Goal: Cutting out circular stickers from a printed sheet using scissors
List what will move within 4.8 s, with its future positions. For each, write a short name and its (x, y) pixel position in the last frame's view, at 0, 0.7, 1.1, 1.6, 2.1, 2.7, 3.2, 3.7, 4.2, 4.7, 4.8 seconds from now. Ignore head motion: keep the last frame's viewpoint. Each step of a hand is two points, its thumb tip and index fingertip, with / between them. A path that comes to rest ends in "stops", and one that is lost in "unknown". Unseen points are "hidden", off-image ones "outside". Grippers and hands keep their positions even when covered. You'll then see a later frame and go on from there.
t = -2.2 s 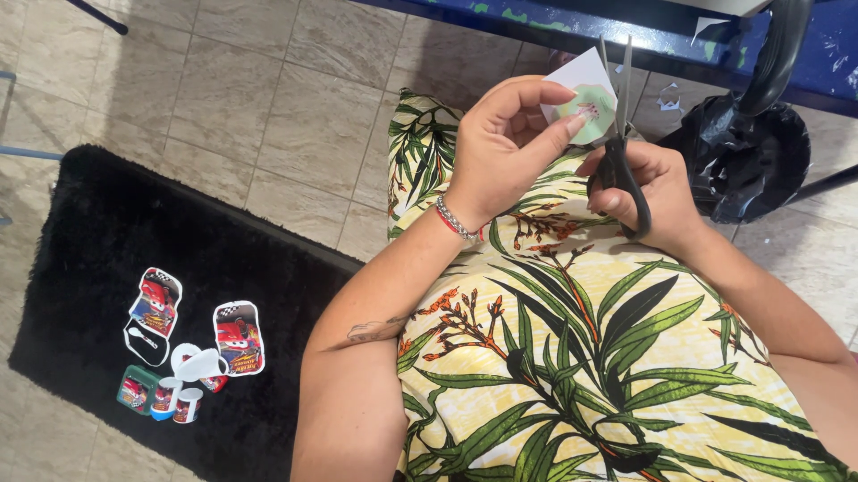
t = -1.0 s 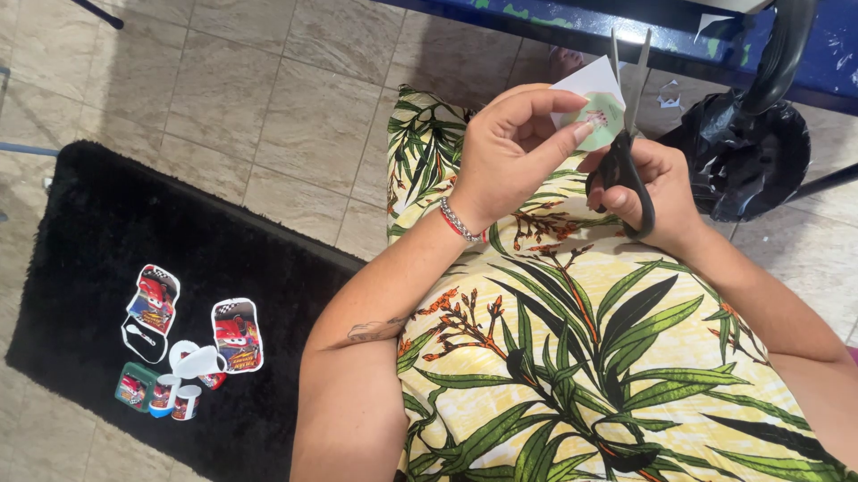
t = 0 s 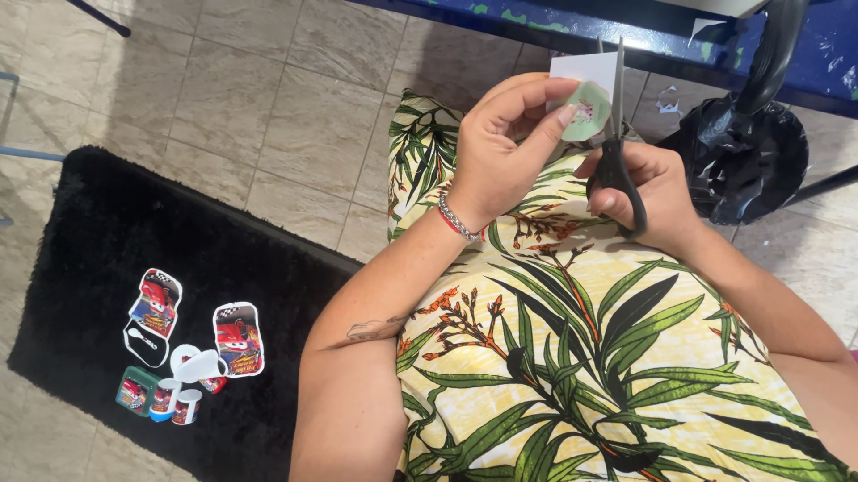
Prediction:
left hand: (569, 112)/(572, 89) (581, 128)/(581, 101) (582, 131)/(579, 103) (584, 131)/(581, 107) (584, 134)/(586, 110) (579, 124)/(572, 104) (571, 119)/(565, 95) (576, 126)/(578, 101) (579, 128)/(577, 102) stops

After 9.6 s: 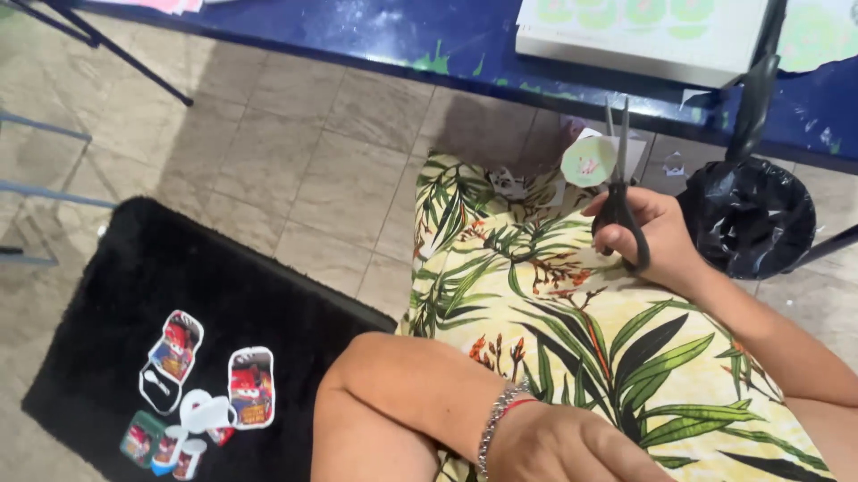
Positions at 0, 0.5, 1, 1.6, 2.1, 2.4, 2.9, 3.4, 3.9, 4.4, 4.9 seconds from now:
black-handled scissors: (618, 194) (626, 201) (607, 202) (613, 203) (609, 204) (607, 205) (608, 210) (609, 208) (611, 204) stops
round green sticker: (587, 162) (602, 167) (577, 176) (578, 182) stops
right hand: (599, 232)/(590, 218) (606, 242)/(596, 218) (594, 245)/(581, 218) (605, 248)/(587, 220) (602, 250)/(586, 224) (598, 251)/(586, 228) (602, 256)/(579, 223) (602, 252)/(584, 225) (601, 251)/(585, 222) (601, 250)/(587, 224) (605, 248)/(609, 157)

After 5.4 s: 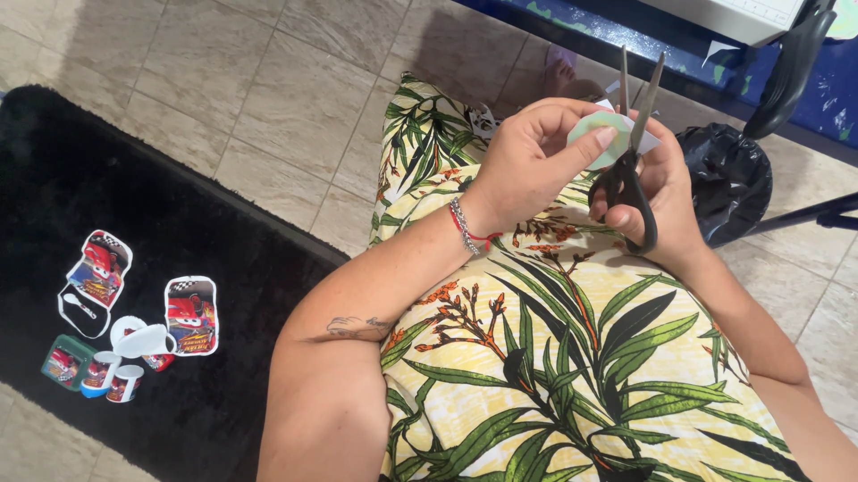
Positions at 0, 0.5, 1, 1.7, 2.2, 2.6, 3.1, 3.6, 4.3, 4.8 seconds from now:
black-handled scissors: (626, 162) (628, 163) (626, 165) (619, 170) (621, 169) (620, 169) (621, 168) (623, 166) (697, 164) (746, 203)
round green sticker: (599, 139) (599, 140) (595, 137) (587, 134) (591, 143) (588, 143) (590, 146) (593, 145) (624, 177) (674, 155)
white paper offcut: hidden hidden hidden hidden hidden hidden hidden hidden (652, 153) (720, 186)
left hand: (605, 136)/(590, 156) (604, 134)/(594, 154) (601, 129)/(594, 145) (596, 123)/(593, 136) (600, 134)/(591, 151) (599, 135)/(590, 152) (600, 137)/(595, 153) (602, 137)/(600, 144) (634, 170)/(643, 169) (677, 161)/(678, 154)
right hand: (616, 218)/(632, 116) (616, 218)/(634, 119) (612, 219)/(630, 125) (607, 225)/(619, 130) (612, 225)/(622, 123) (607, 227)/(617, 130) (610, 225)/(615, 141) (606, 221)/(618, 138) (635, 188)/(674, 149) (765, 214)/(770, 190)

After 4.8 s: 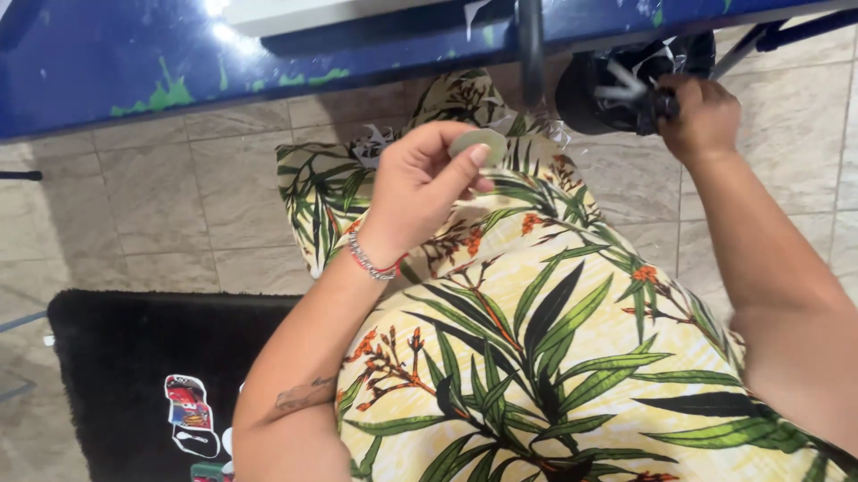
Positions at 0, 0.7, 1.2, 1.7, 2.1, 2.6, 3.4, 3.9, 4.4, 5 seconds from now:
black-handled scissors: (649, 98) (605, 176) (647, 157) (609, 176) (589, 170) (467, 160) (467, 169) (473, 171) (478, 168) (481, 168)
round green sticker: hidden outside outside outside outside (450, 61) (477, 106) (483, 112) stops
right hand: (674, 99)/(663, 76) (605, 190)/(613, 162) (608, 168)/(634, 142) (575, 192)/(595, 154) (554, 195)/(568, 145) (466, 221)/(445, 174) (469, 234)/(452, 190) (473, 233)/(455, 192) (482, 231)/(462, 186) (480, 229)/(465, 188)

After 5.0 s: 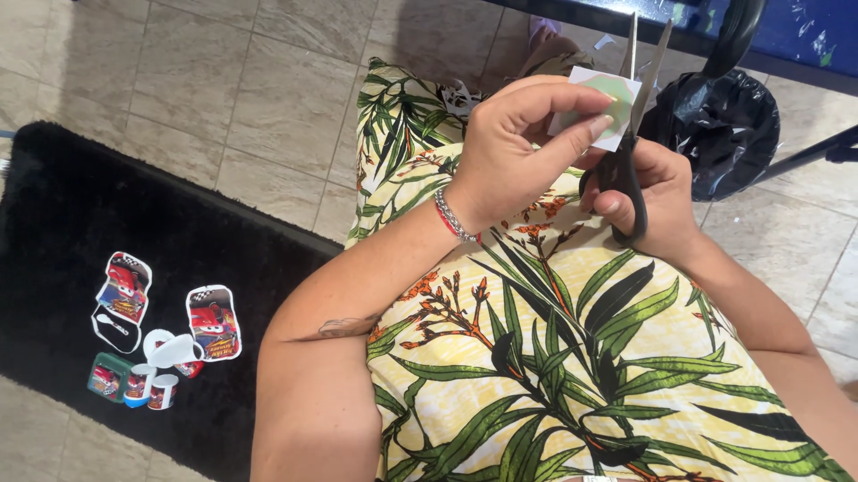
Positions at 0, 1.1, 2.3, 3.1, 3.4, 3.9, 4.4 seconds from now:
right hand: (604, 204)/(588, 163) (610, 202)/(591, 171) (602, 206)/(587, 174) (604, 211)/(593, 180) (604, 211)/(590, 171) stops

